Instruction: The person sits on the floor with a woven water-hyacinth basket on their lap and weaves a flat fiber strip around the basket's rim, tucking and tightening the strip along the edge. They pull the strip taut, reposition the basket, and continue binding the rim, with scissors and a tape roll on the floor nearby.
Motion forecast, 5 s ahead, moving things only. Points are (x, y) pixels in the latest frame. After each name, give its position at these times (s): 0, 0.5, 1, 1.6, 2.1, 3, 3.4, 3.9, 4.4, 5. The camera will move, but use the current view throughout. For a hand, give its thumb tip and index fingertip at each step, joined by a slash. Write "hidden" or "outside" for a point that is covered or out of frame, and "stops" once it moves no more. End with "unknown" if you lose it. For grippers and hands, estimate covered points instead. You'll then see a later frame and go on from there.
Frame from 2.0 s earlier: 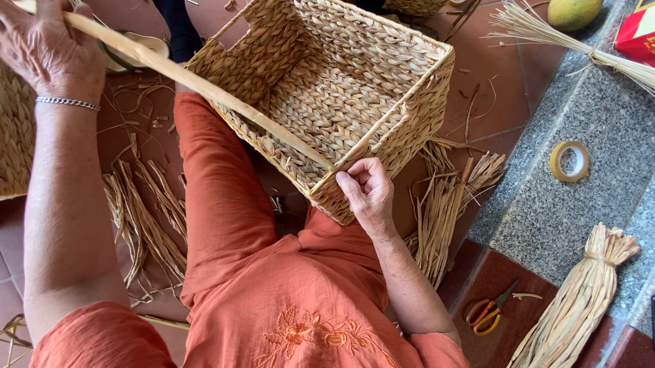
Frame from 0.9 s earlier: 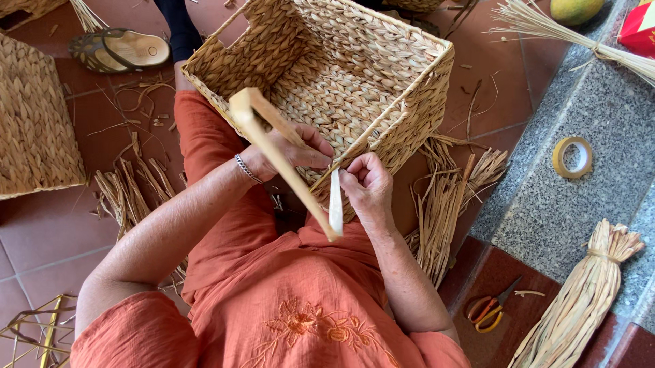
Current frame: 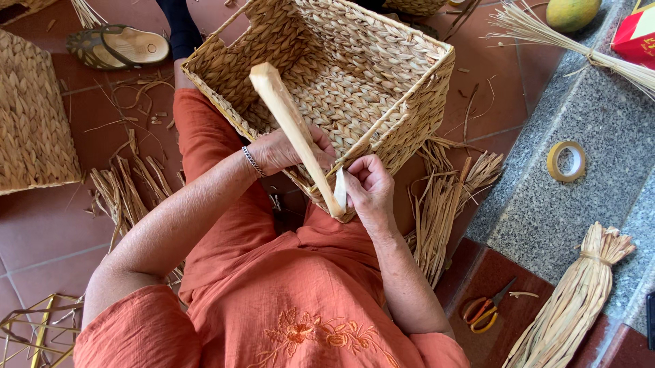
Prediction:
flat fiber strip: (281, 107) (323, 84) (305, 82) (365, 140) (384, 238) (340, 196) (338, 200) (341, 205) (313, 173) (218, 100)
left hand: (336, 163)/(337, 159) (339, 167)/(336, 162) (340, 163)/(345, 159) (338, 162)/(342, 156) (330, 163)/(337, 156) (345, 174)/(328, 167) (340, 171)/(331, 169) (323, 195)/(339, 162) (307, 140)/(318, 139) (158, 42)/(159, 35)
right hand: (343, 172)/(350, 170) (339, 178)/(347, 168) (338, 176)/(343, 174) (412, 256)/(414, 261) (436, 312)/(439, 319) (335, 199)/(338, 203) (332, 206)/(336, 216) (334, 219)/(343, 234) (341, 169)/(339, 153) (340, 170)/(341, 150)

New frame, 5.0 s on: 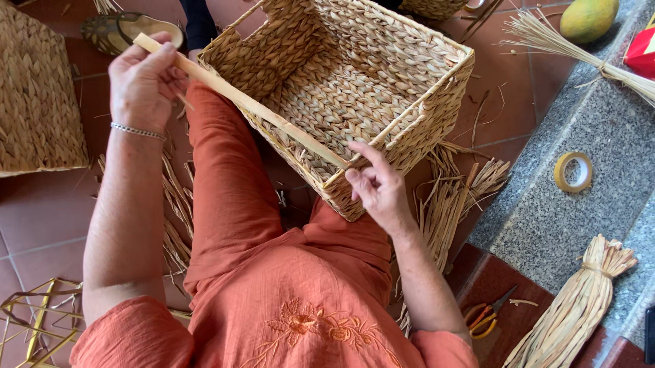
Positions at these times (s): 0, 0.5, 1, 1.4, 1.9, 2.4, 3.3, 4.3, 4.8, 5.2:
flat fiber strip: (230, 94) (220, 87) (198, 69) (264, 163) (281, 144) (322, 83) (326, 95) (362, 213) (375, 234) (346, 200)
left hand: (173, 31)/(175, 24) (165, 64)/(151, 20) (217, 81)/(226, 90) (325, 169)/(319, 156) (328, 175)/(333, 169) (337, 171)/(335, 158) (341, 163)/(343, 155) (342, 177)/(348, 161) (341, 177)/(340, 171) (339, 183)/(332, 181)
right hand: (350, 171)/(351, 151) (328, 201)/(344, 178) (327, 200)/(343, 177) (326, 202)/(343, 179) (334, 199)/(348, 177) (343, 183)/(352, 172) (353, 186)/(352, 190) (411, 306)/(413, 310) (410, 287)/(412, 267) (341, 211)/(356, 223)

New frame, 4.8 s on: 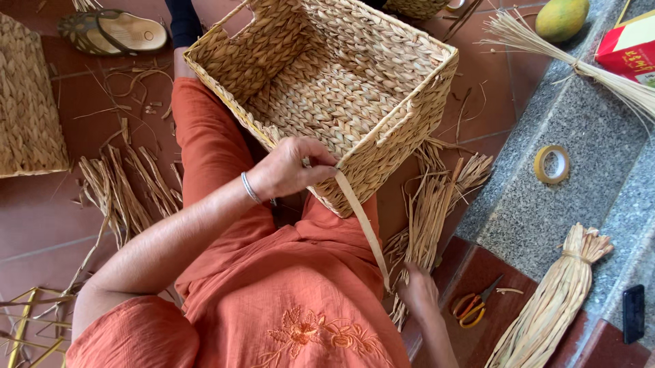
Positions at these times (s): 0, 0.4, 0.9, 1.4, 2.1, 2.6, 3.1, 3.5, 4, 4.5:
flat fiber strip: (366, 227) (339, 193) (338, 204) (326, 227) (246, 87) (231, 89) (199, 84) (266, 107) (280, 108) (314, 85)
left hand: (333, 171)/(332, 166) (331, 177)/(325, 175) (332, 173)/(324, 169) (331, 183)/(333, 169) (230, 58)/(238, 64) (176, 13)/(171, 6) (87, 1)/(90, 2) (297, 134)/(302, 130) (318, 157)/(313, 146) (324, 171)/(322, 152)
right hand: (401, 279)/(403, 259) (334, 205)/(348, 216) (337, 215)/(346, 227) (338, 233)/(340, 241) (336, 180)/(344, 153) (318, 194)/(332, 174) (319, 191)/(332, 175) (320, 192)/(336, 172) (323, 193)/(337, 169) (331, 189)/(340, 170)

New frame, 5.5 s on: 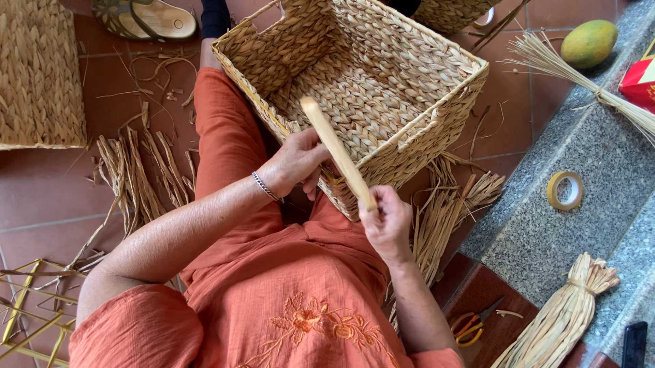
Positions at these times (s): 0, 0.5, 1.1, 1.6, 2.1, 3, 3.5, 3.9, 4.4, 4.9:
flat fiber strip: (330, 138) (349, 180) (369, 245) (354, 202) (346, 209) (229, 175) (172, 88) (167, 100) (197, 114) (269, 135)
left hand: (333, 149)/(334, 150) (343, 172)/(342, 167) (341, 178)/(350, 174) (347, 177)/(343, 173) (335, 188)/(343, 171) (258, 140)/(276, 141) (147, 71)/(71, 34) (118, 93)/(84, 52) (235, 109)/(245, 115) (333, 174)/(328, 160)
right hand: (365, 198)/(365, 200) (395, 280)/(399, 282) (391, 322)/(394, 321) (355, 211)/(355, 213) (342, 218)/(353, 233) (352, 180)/(357, 159) (333, 197)/(348, 183) (335, 195)/(345, 184) (336, 196)/(352, 180) (335, 199)/(353, 182)

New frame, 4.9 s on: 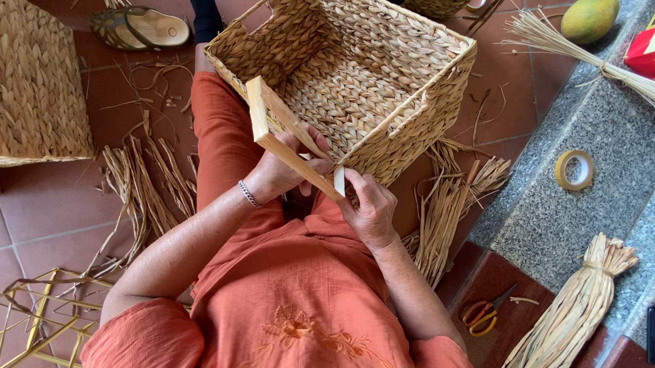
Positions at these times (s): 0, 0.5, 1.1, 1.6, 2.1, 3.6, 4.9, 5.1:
flat fiber strip: (261, 128) (297, 97) (258, 106) (309, 150) (370, 206) (334, 214) (261, 127) (257, 123)
left hand: (328, 163)/(322, 150) (331, 163)/(329, 147) (335, 160)/(333, 156) (321, 135)/(325, 144) (332, 166)/(336, 161) (329, 204)/(331, 163) (294, 145)/(304, 129) (296, 142)/(307, 128)
right hand: (332, 189)/(347, 169) (335, 188)/(346, 167) (343, 174)/(348, 167) (393, 208)/(391, 213) (426, 274)/(426, 279) (320, 226)/(338, 238) (351, 171)/(359, 149) (353, 176)/(361, 153)

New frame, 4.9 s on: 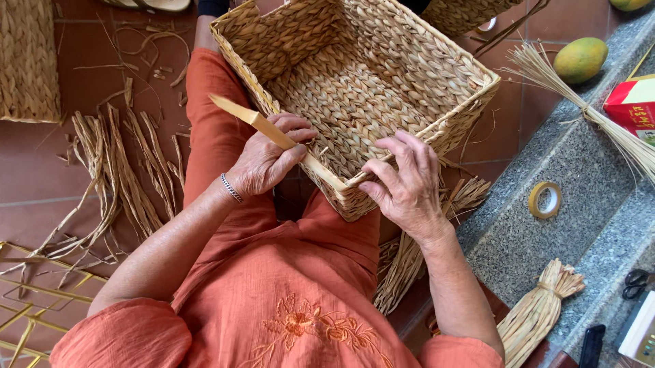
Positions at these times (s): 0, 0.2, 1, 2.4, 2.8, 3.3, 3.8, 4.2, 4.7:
woven water-hyacinth basket: (350, 102) (350, 102) (355, 92) (333, 132) (343, 130) (333, 128) (330, 127) (340, 126) (336, 126)
flat fiber strip: (268, 128) (266, 124) (280, 119) (352, 101) (374, 22) outside (391, 6) outside outside
left hand: (300, 151)/(312, 136) (305, 150)/(316, 135) (306, 143)/(317, 127) (383, 105)/(389, 93) outside outside outside/(402, 33) (457, 118)/(457, 102) (449, 126)/(454, 107)
right hand: (356, 187)/(368, 167) (356, 191)/(369, 171) (344, 171)/(359, 160) (438, 153)/(463, 118) (441, 138)/(455, 119) (438, 132)/(450, 120) (434, 130)/(450, 125) (436, 130)/(451, 125) (436, 131)/(449, 133)

